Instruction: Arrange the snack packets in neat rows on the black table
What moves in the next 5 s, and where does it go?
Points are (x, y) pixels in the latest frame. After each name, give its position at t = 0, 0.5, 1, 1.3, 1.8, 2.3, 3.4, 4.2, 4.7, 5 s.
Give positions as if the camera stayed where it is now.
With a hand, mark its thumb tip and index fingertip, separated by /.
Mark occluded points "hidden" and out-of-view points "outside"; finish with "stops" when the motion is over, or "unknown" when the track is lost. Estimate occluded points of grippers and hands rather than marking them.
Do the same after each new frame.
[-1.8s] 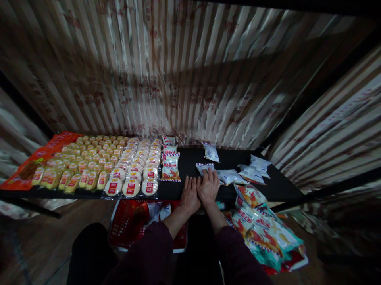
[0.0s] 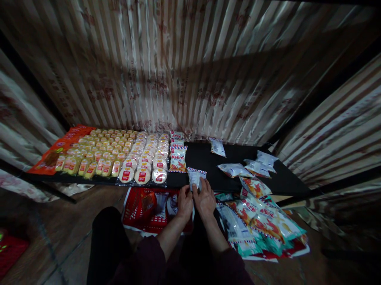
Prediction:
white shrimp snack packet with striped edges: (196, 180) (193, 183) (189, 186) (187, 186) (183, 187) (182, 187) (190, 190) (192, 190) (190, 190) (187, 188)
left hand: (190, 193)/(190, 186) (186, 195)/(186, 189) (182, 196)/(183, 190) (182, 197)/(182, 191) (179, 199)/(178, 192) (177, 198)/(177, 192) (181, 198)/(185, 195) (181, 197)/(182, 193) (178, 193)/(181, 191) (179, 193)/(179, 189)
right hand: (196, 185)/(202, 178) (191, 191)/(198, 183) (187, 195)/(192, 185) (185, 197)/(191, 186) (182, 199)/(188, 186) (180, 198)/(187, 187) (187, 197)/(196, 190) (194, 199)/(201, 193) (195, 197)/(195, 192) (194, 194)/(193, 189)

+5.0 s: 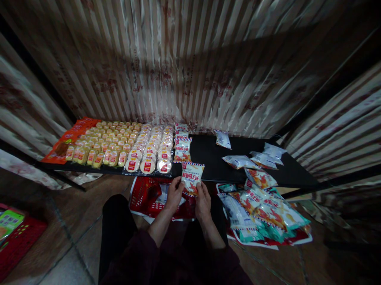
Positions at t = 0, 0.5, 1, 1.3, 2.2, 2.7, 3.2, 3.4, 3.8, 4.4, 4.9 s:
white shrimp snack packet with striped edges: (192, 178) (191, 177) (194, 175) (192, 173) (190, 170) (190, 169) (190, 162) (189, 161) (188, 159) (186, 157) (185, 156)
left hand: (184, 182)/(184, 178) (185, 181)/(183, 177) (185, 182)/(185, 179) (185, 182)/(184, 181) (183, 179)/(182, 171) (183, 178)/(182, 170) (184, 173)/(181, 164) (183, 173)/(180, 163) (181, 173)/(180, 163) stops
right hand: (199, 183)/(198, 179) (194, 183)/(196, 176) (197, 180)/(198, 174) (196, 179)/(198, 172) (194, 176)/(194, 170) (195, 168)/(194, 165) (194, 161)/(195, 158) (193, 160)/(194, 157) (193, 157)/(193, 154) (189, 156)/(190, 153) (189, 156)/(191, 154)

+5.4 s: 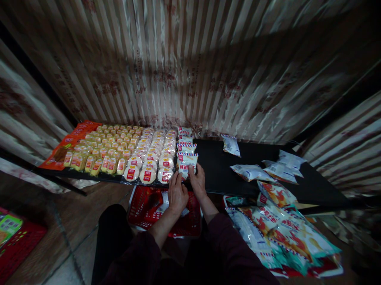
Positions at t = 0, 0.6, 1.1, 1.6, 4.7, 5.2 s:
white shrimp snack packet with striped edges: (185, 211) hidden hidden hidden (176, 205) (177, 213)
left hand: (182, 186)/(182, 174) (184, 189)/(184, 174) (184, 192)/(184, 175) (182, 193)/(184, 180) (177, 211)/(176, 203) (179, 217)/(178, 212)
right hand: (191, 167)/(193, 162) (190, 167)/(194, 162) (190, 172)/(198, 165) (192, 184)/(196, 176) (179, 200)/(182, 194) (179, 200)/(183, 196)

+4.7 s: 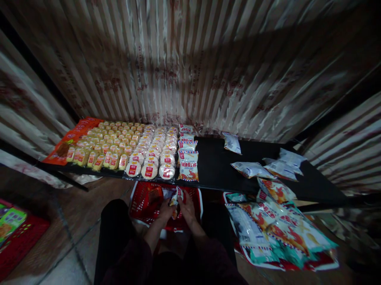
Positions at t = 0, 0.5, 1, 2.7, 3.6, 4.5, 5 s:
white shrimp snack packet with striped edges: (177, 200) (178, 207) (177, 208) (172, 203) (171, 208) (171, 208) (178, 202)
left hand: (178, 206)/(176, 198) (179, 212)/(179, 207) (177, 214)/(176, 206) (169, 205)/(167, 203) (170, 209)/(168, 209) (165, 210)/(166, 203) (172, 202)/(172, 200)
right hand: (179, 196)/(182, 190) (180, 195)/(183, 192) (181, 192)/(183, 195) (179, 207)/(178, 203) (178, 213)/(177, 205) (182, 212)/(180, 204) (187, 206)/(185, 198)

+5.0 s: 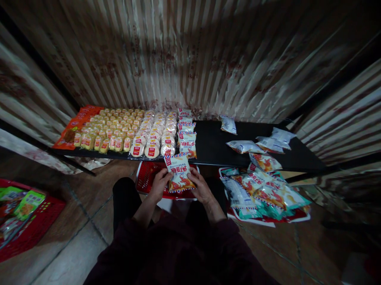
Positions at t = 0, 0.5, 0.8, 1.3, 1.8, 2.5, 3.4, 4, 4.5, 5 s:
white shrimp snack packet with striped edges: (179, 173) (183, 168) (183, 168) (175, 167) (170, 173) (177, 172) (190, 164) (203, 162) (211, 160) (217, 154)
left hand: (174, 173)/(174, 172) (177, 169)/(171, 165) (176, 171)/(174, 167) (177, 171)/(174, 164) (173, 173)/(174, 169) (176, 177)/(175, 166) (190, 170)/(189, 161) (200, 158)/(204, 155) (204, 157)/(208, 152) (213, 162)/(211, 149)
right hand: (188, 174)/(186, 170) (190, 172)/(189, 166) (190, 171)/(189, 165) (185, 172)/(182, 165) (181, 174)/(178, 167) (189, 171)/(184, 165) (204, 168)/(200, 160) (204, 171)/(208, 159) (207, 169)/(217, 156) (221, 164)/(225, 154)

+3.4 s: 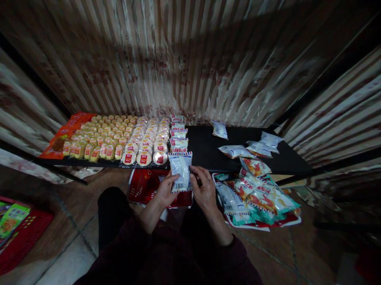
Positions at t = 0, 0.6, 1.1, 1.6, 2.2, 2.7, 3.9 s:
white shrimp snack packet with striped edges: (180, 172) (192, 169) (200, 167) (207, 160) (208, 151) (206, 143) (200, 128)
left hand: (180, 177)/(180, 168) (189, 166)/(194, 162) (193, 164)/(198, 159) (203, 169)/(201, 156) (204, 161)/(205, 148) (204, 153)/(205, 141) (205, 134)/(198, 128)
right hand: (193, 175)/(190, 168) (194, 179)/(198, 166) (197, 177)/(207, 162) (211, 171)/(215, 160) (213, 158)/(216, 153) (211, 149)/(211, 145) (205, 131)/(205, 131)

